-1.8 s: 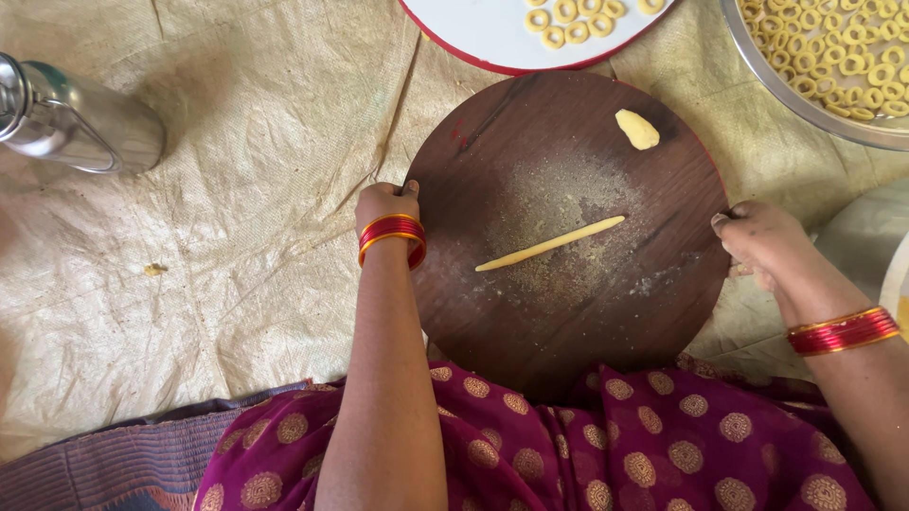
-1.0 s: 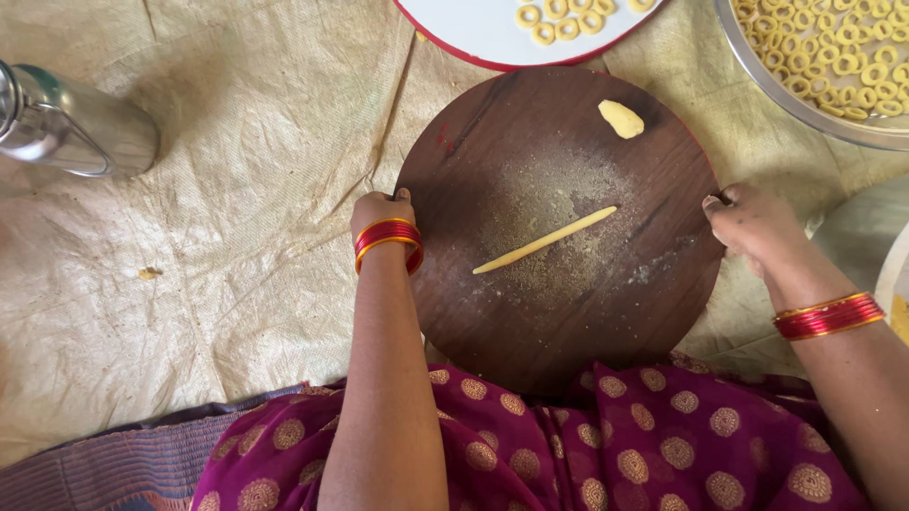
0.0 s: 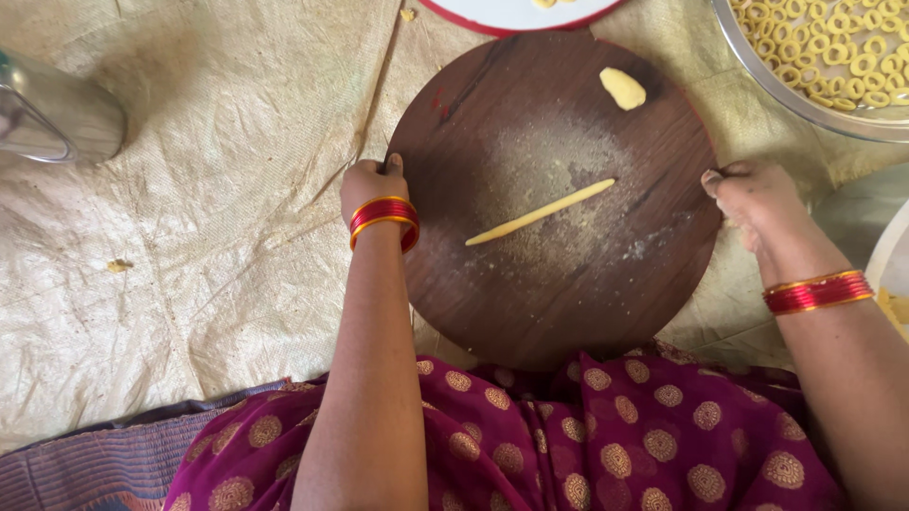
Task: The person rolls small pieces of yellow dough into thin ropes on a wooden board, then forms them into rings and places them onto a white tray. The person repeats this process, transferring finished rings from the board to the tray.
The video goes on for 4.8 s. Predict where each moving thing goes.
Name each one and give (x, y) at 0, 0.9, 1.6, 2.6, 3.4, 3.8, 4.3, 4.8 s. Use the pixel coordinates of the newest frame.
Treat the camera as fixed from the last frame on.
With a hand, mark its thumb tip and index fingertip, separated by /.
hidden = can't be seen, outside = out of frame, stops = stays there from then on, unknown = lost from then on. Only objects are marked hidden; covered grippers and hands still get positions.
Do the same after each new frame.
yellow dough rope: (541, 213) (527, 158) (515, 151) (527, 148) (544, 189) (541, 181) (565, 230) (536, 149)
left hand: (397, 156)/(390, 179) (431, 173)/(418, 106) (413, 126)/(412, 103) (449, 154)/(412, 94) (453, 157)/(420, 98) stops
right hand: (704, 180)/(712, 183) (448, 149)/(444, 89) (434, 137)/(435, 74) (481, 117)/(486, 47) (542, 192)/(548, 116) (541, 149)/(537, 89) (611, 249)/(602, 182) (482, 107)/(488, 41)

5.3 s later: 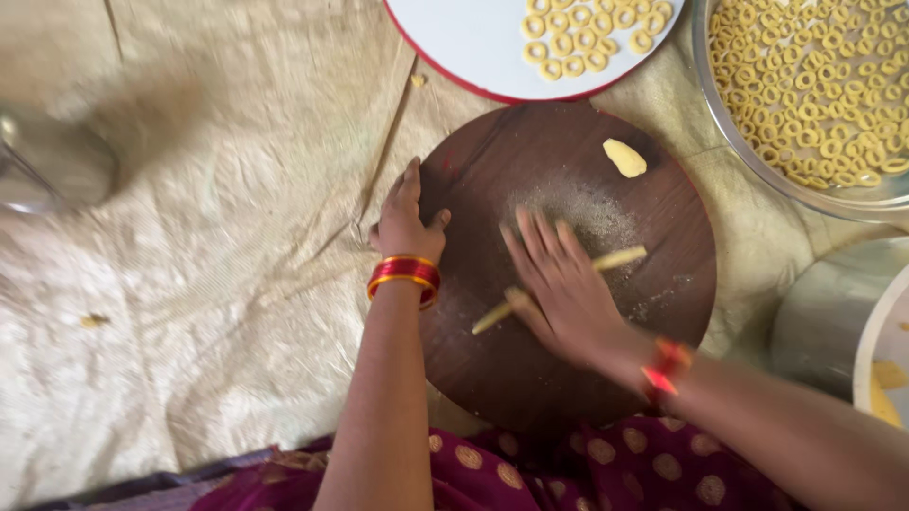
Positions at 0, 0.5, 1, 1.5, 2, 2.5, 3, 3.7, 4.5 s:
yellow dough rope: (558, 281) (565, 309) (538, 227) (557, 302) (557, 301) (546, 253) (564, 320) (577, 326) (575, 321)
left hand: (448, 216)/(414, 154) (452, 219)/(419, 158) (399, 173)/(383, 152) (395, 166)/(388, 155) (388, 203)/(397, 162) (339, 178)/(385, 161) (479, 218)/(420, 156) (465, 227)/(427, 150) (468, 225)/(431, 149)
right hand: (508, 296)/(513, 226) (521, 352)/(526, 277) (430, 194)/(441, 130) (477, 353)/(473, 282) (463, 359)/(470, 278) (407, 287)/(413, 212) (504, 398)/(514, 310) (540, 381)/(543, 304) (569, 356)/(559, 294)

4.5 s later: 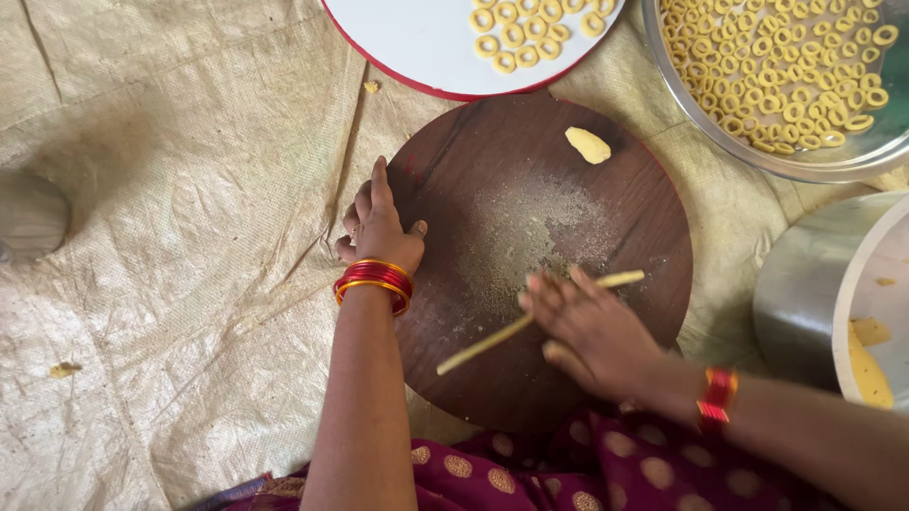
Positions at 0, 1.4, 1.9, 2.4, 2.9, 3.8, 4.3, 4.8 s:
yellow dough rope: (540, 314) (547, 308) (526, 264) (524, 232) (560, 314) stops
right hand: (538, 350)/(521, 289) (575, 334)/(561, 262) (546, 255)/(548, 179) (542, 192)/(537, 126) (635, 346)/(631, 262) (642, 315)/(628, 244) (570, 240)/(568, 175) (597, 230)/(605, 222)

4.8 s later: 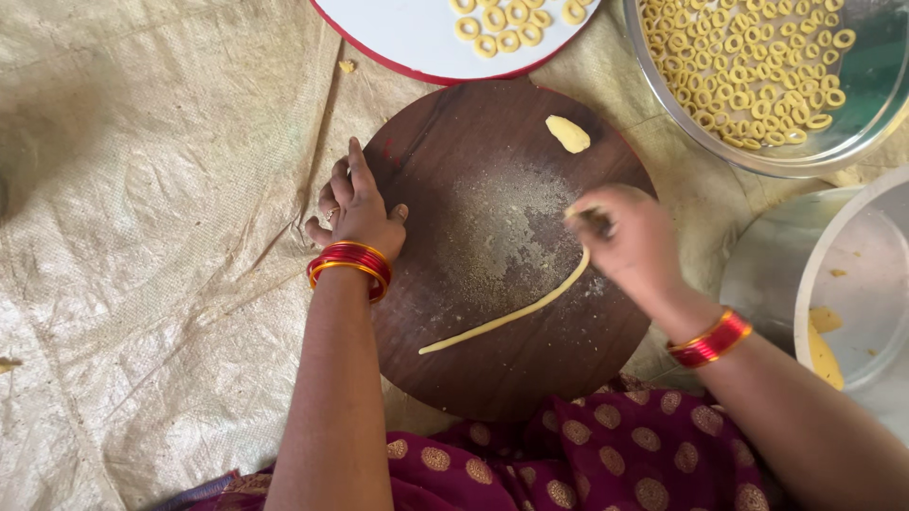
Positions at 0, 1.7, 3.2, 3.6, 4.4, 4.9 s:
yellow dough rope: (528, 309) (505, 295) (508, 296) (521, 287) (538, 258) (535, 227)
left hand: (406, 213)/(345, 139) (329, 229)/(351, 172) (323, 171)/(351, 157) (339, 137)/(336, 141) (450, 309)/(440, 293) (438, 261)/(435, 247)
right hand: (569, 221)/(577, 213) (377, 314)/(376, 246) (465, 341)/(454, 262) (587, 240)/(559, 220) (617, 240)/(600, 223) (643, 216)/(630, 193)

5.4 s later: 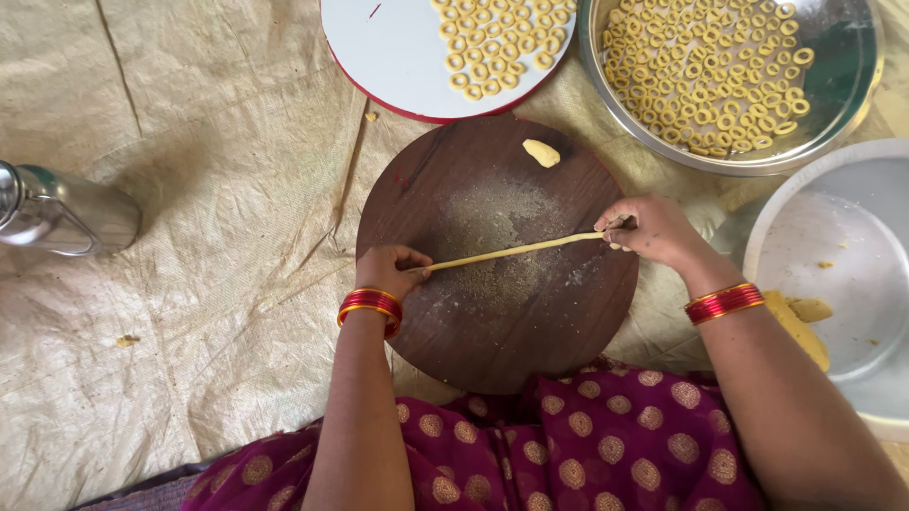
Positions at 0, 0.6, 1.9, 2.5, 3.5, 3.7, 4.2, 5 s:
yellow dough rope: (514, 250) (522, 259) (492, 243) (502, 288) (498, 258) (497, 249) (500, 295) (496, 298)
left hand: (429, 270)/(427, 260) (393, 233)/(395, 227) (312, 200)/(348, 210) (300, 191)/(342, 202) (297, 191)/(344, 202) (291, 193)/(344, 199) (287, 193)/(341, 199) (279, 199)/(337, 201)
right hand: (609, 235)/(601, 226) (557, 242)/(569, 186) (528, 201)/(539, 147) (497, 279)/(502, 226) (457, 240)/(467, 188) (453, 230)/(460, 174) (441, 343)/(436, 286) (417, 354)/(416, 291)

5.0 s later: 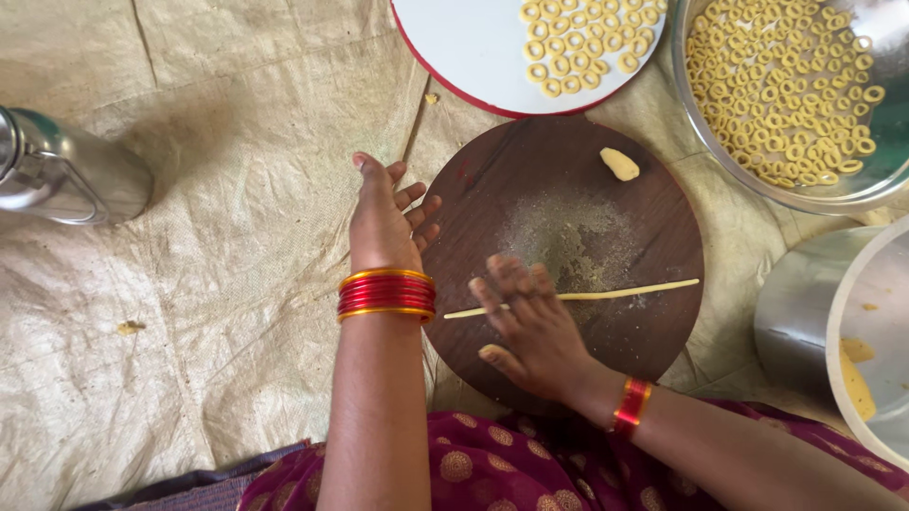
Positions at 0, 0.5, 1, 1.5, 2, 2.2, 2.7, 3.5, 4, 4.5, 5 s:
yellow dough rope: (571, 297) (568, 255) (568, 308) (566, 286) (567, 271) (562, 263) (567, 307) (571, 305) (572, 284) (574, 291) (577, 305)
left hand: (358, 159)/(404, 169) (352, 159)/(401, 169) (348, 156)/(399, 165) (347, 156)/(397, 167) (365, 153)/(410, 164) (351, 156)/(395, 166) (354, 156)/(399, 167) (350, 160)/(391, 175) (352, 158)/(391, 172) (354, 158)/(393, 174) (345, 156)/(385, 170)
right hand: (477, 349)/(478, 280) (441, 246)/(453, 183) (421, 328)/(431, 259) (417, 310)/(426, 257) (483, 236)/(489, 186) (482, 218)/(493, 169) (548, 301)/(551, 249) (587, 307)/(594, 252) (571, 266)/(589, 205) (617, 245)/(627, 193) (621, 305)/(625, 246)

